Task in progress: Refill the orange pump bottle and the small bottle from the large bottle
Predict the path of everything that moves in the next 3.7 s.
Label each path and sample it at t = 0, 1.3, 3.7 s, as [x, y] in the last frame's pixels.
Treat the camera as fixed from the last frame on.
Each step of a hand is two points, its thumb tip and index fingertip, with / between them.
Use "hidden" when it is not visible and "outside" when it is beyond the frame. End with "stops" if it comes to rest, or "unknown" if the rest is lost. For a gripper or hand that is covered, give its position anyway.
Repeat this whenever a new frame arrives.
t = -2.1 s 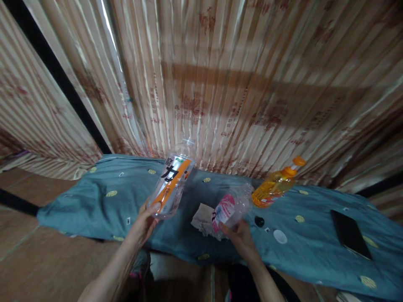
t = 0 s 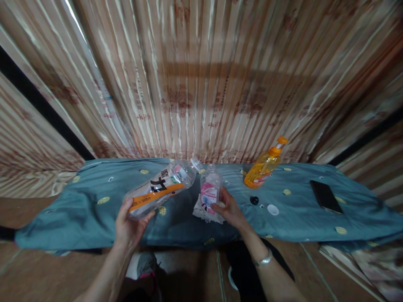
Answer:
left hand: [139, 198]/[139, 193] [131, 194]/[132, 187] [133, 188]/[132, 177]

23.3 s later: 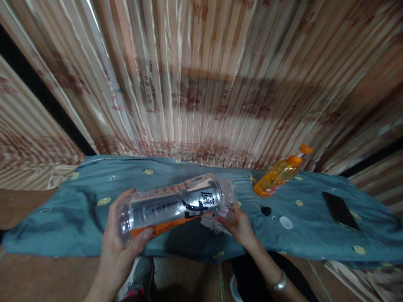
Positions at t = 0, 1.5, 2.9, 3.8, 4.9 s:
large clear bottle with orange and silver label: [175, 206] [174, 211] [173, 215] stops
left hand: [149, 219]/[133, 191] [152, 221]/[131, 193] [154, 236]/[128, 192] stops

